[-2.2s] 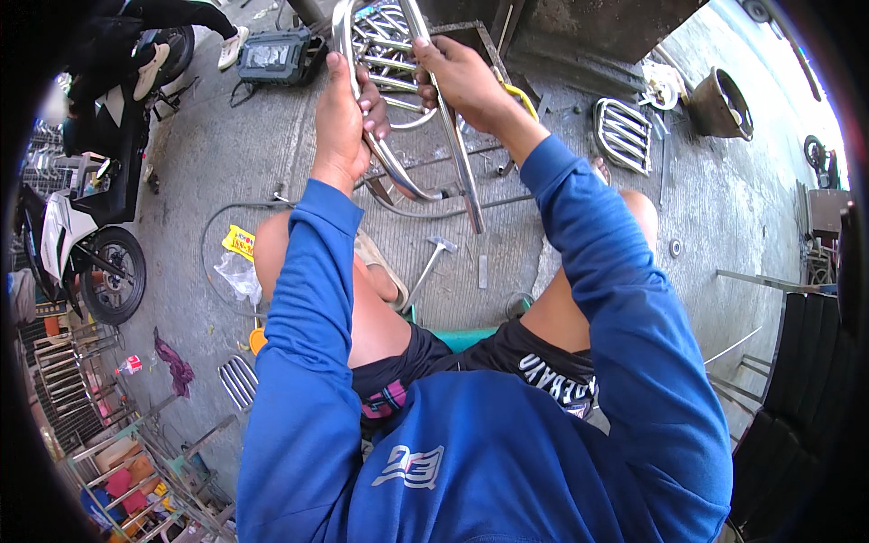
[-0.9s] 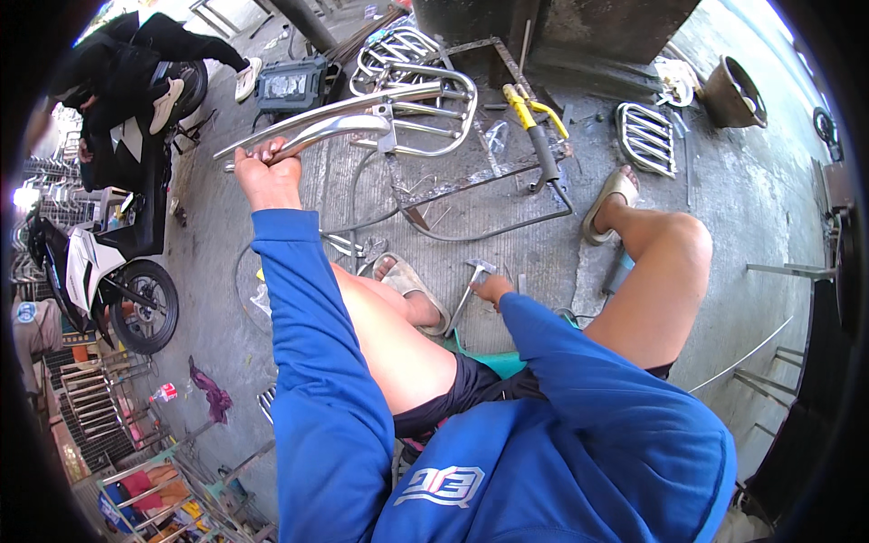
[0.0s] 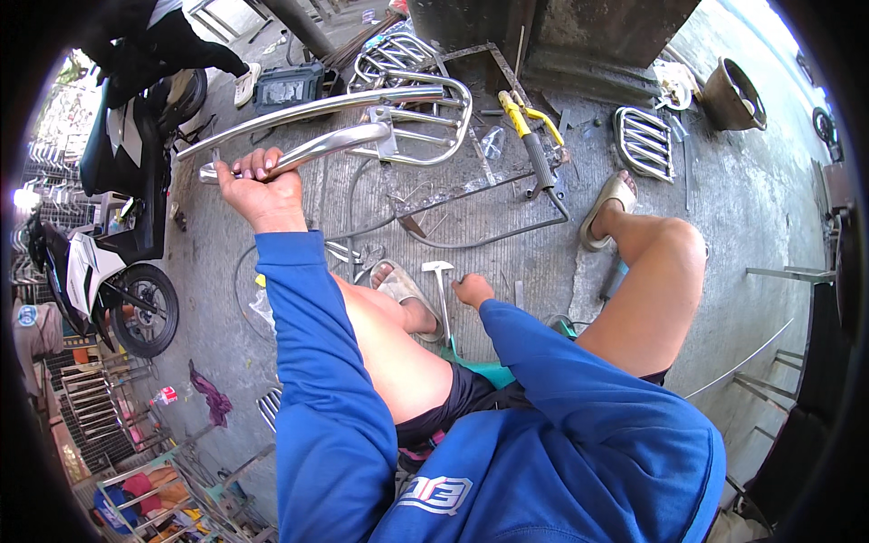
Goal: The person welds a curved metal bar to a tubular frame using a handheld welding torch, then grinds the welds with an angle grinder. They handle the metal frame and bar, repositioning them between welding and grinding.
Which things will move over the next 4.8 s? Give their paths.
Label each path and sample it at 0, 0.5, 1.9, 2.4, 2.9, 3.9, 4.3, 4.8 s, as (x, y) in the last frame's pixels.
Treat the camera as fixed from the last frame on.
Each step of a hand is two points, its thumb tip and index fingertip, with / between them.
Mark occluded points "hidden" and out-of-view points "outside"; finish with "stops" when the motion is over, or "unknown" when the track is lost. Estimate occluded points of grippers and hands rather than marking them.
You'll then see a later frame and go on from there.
curved chrome tube frame: (326, 138) (313, 154) (338, 137) (346, 135) (352, 136) (395, 71) (444, 91) (436, 109)
metal hammer: (441, 292) (441, 278) (495, 102) (481, 117) (490, 114) (531, 145) (513, 264) (504, 270)
left hand: (213, 167)/(236, 173) (194, 164)/(215, 179) (233, 130)/(248, 148) (240, 125)/(254, 144) (245, 119)/(259, 138) (380, 85)/(379, 114) (444, 103)/(435, 125) (433, 108)/(422, 129)
right hand: (448, 287)/(460, 285) (435, 298)/(445, 294) (497, 138)/(499, 169) (498, 145)/(509, 173) (503, 145)/(515, 178) (550, 159)/(556, 177) (513, 264)/(516, 263) (515, 144)/(541, 129)

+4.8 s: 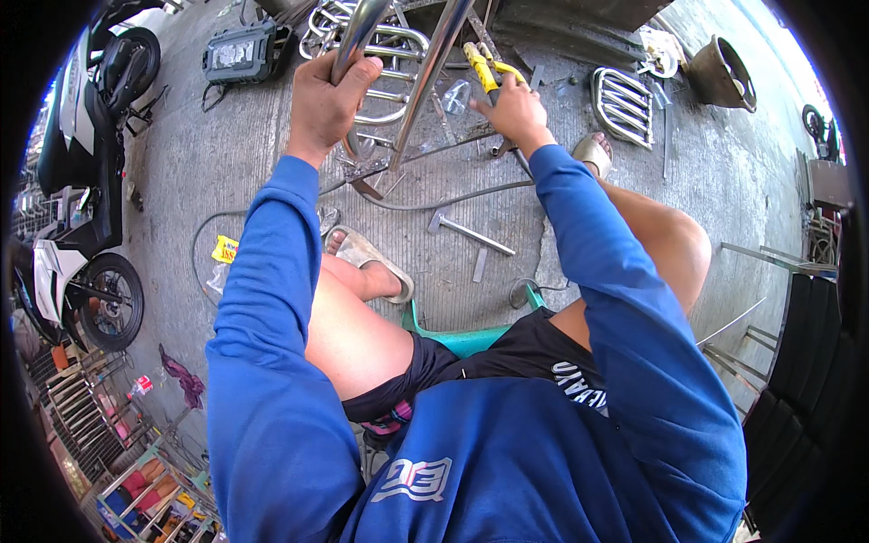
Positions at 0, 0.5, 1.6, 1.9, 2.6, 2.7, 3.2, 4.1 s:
curved chrome tube frame: (383, 61) (384, 49) (374, 74) (368, 113) (376, 120) stops
yellow welding electrode holder: (489, 79) (572, 85) (552, 131) (562, 201) (437, 170) (438, 170) (435, 167) (443, 168)
left hand: (379, 60)/(366, 85) (377, 44)/(361, 62) (366, 32)/(350, 42) (354, 28)/(338, 46) (360, 49)/(340, 74) (360, 48)/(342, 75) (378, 33)/(364, 63) (365, 43)/(349, 74)
right hand: (480, 100)/(511, 84) (584, 109)/(582, 91) (550, 188)/(609, 105) (541, 283)/(627, 169) (461, 284)/(495, 162) stops

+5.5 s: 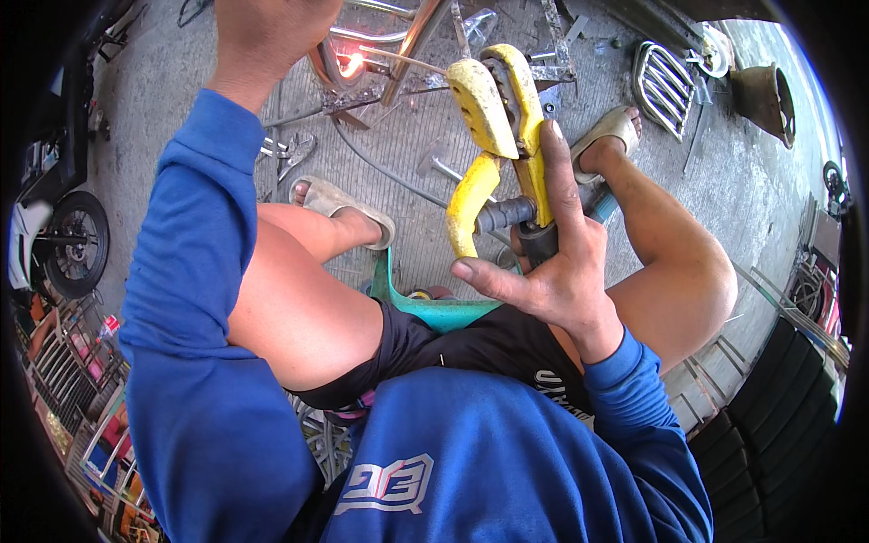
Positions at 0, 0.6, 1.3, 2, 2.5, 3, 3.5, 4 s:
curved chrome tube frame: (380, 41) outside outside (218, 18) outside (325, 25) (276, 44) (312, 67)
yellow welding electrode holder: (505, 152) (556, 187) (700, 244) (701, 252) (563, 200) (552, 197) (629, 215) (618, 245)
right hand: (461, 273)/(552, 121) (513, 315)/(607, 169) (603, 338)/(738, 222) (591, 345)/(743, 221) (506, 311)/(613, 171) (502, 307)/(603, 174) (535, 318)/(681, 195) (528, 343)/(665, 212)

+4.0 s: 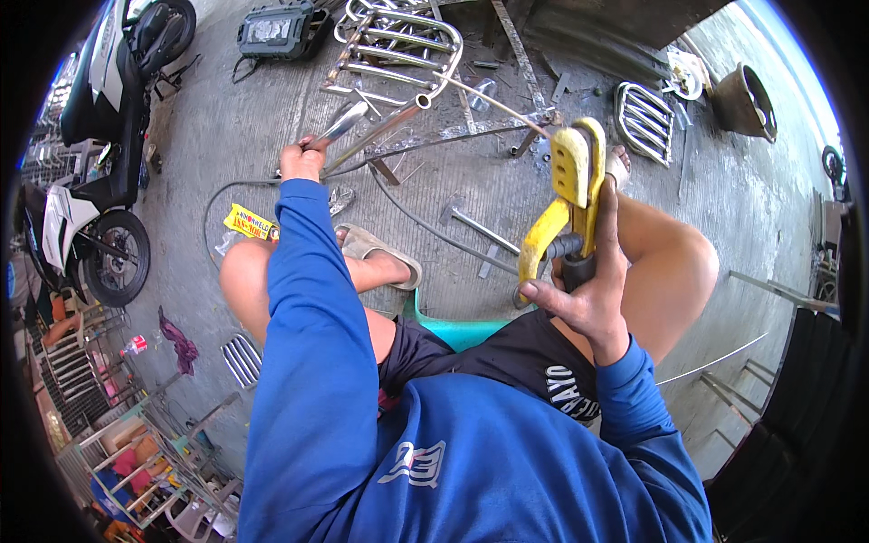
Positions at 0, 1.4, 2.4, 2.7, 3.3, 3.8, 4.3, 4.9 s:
curved chrome tube frame: (353, 129) (346, 52) (359, 115) (362, 111) (365, 113) (362, 115) (368, 111) (368, 109)
yellow welding electrode holder: (570, 201) (523, 185) (563, 205) (506, 178) (486, 171) (486, 167) (518, 160) (486, 168)
left hand: (302, 144)/(295, 142) (278, 98)/(270, 109) (307, 124)/(299, 128) stops
right hand: (519, 290)/(604, 174) (493, 232)/(538, 156) (503, 298)/(593, 181) (466, 270)/(546, 157) (455, 264)/(524, 149) (454, 258)/(524, 146) (491, 217)/(536, 154) (457, 258)/(523, 148)

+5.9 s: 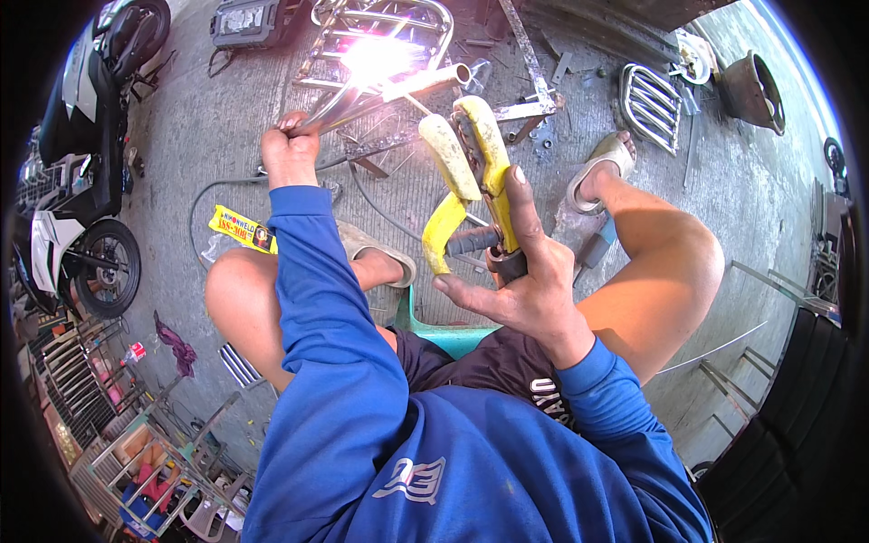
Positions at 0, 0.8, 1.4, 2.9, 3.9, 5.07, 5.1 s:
curved chrome tube frame: (350, 103) (351, 100) (347, 106) (299, 75) outside (495, 55) (496, 55)
yellow welding electrode holder: (472, 185) (480, 180) (473, 182) (603, 148) (632, 110) (571, 137) (571, 137)
teal angle grinder: (595, 247) (595, 247) (595, 247) hidden hidden (604, 228) (604, 228)
left hand: (285, 120)/(276, 124) (283, 120)/(274, 125) (284, 117)/(277, 121) (207, 30)/(223, 39) outside (511, 1)/(508, 1) (513, 3)/(509, 3)
right hand: (445, 289)/(513, 162) (448, 287)/(523, 161) (448, 285)/(511, 163) (586, 203)/(618, 157) (618, 122)/(623, 124) (587, 235)/(599, 245) (587, 234)/(600, 244)

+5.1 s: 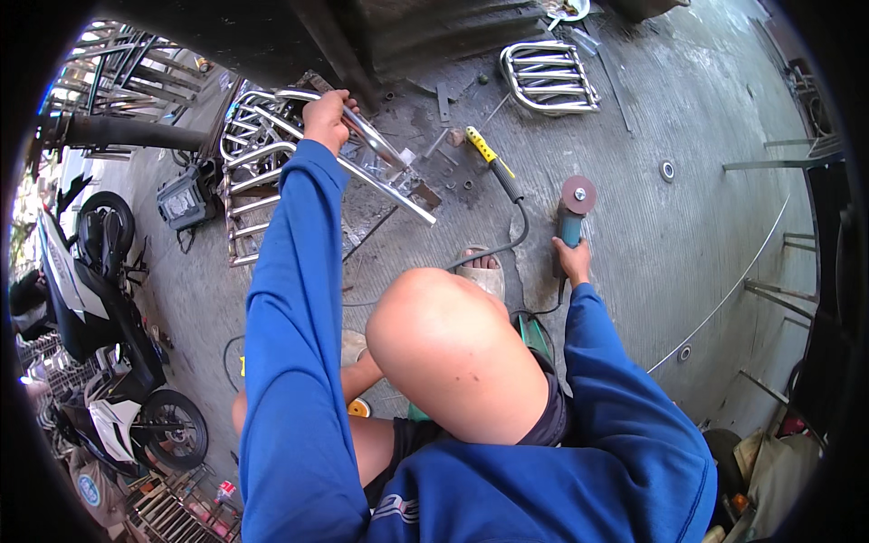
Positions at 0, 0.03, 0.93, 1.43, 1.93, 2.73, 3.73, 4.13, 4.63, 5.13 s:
curved chrome tube frame: (364, 147) (365, 146) (345, 130) (345, 130) (345, 130) (345, 130) (345, 130) (345, 130) (345, 130) (361, 132)
teal angle grinder: (572, 224) (572, 224) (589, 253) (563, 224) (578, 239) (623, 266) (670, 273) (675, 252) (631, 240) (562, 225)
left hand: (344, 90)/(342, 91) (346, 90)/(344, 92) (287, 265)/(283, 239) (283, 351)/(283, 335) (404, 369)/(402, 359) (423, 346)/(420, 335) (407, 441)/(404, 406) (574, 296)/(593, 244) (550, 297)/(548, 251) (324, 76)/(335, 94)
right hand: (555, 242)/(576, 243) (556, 240)/(576, 241) (568, 255)/(589, 240) (539, 225)/(567, 212) (557, 241)/(586, 226) (604, 265)/(629, 258) (680, 270)/(673, 246) (706, 236)/(684, 214) (651, 213)/(629, 208) (543, 231)/(558, 218)

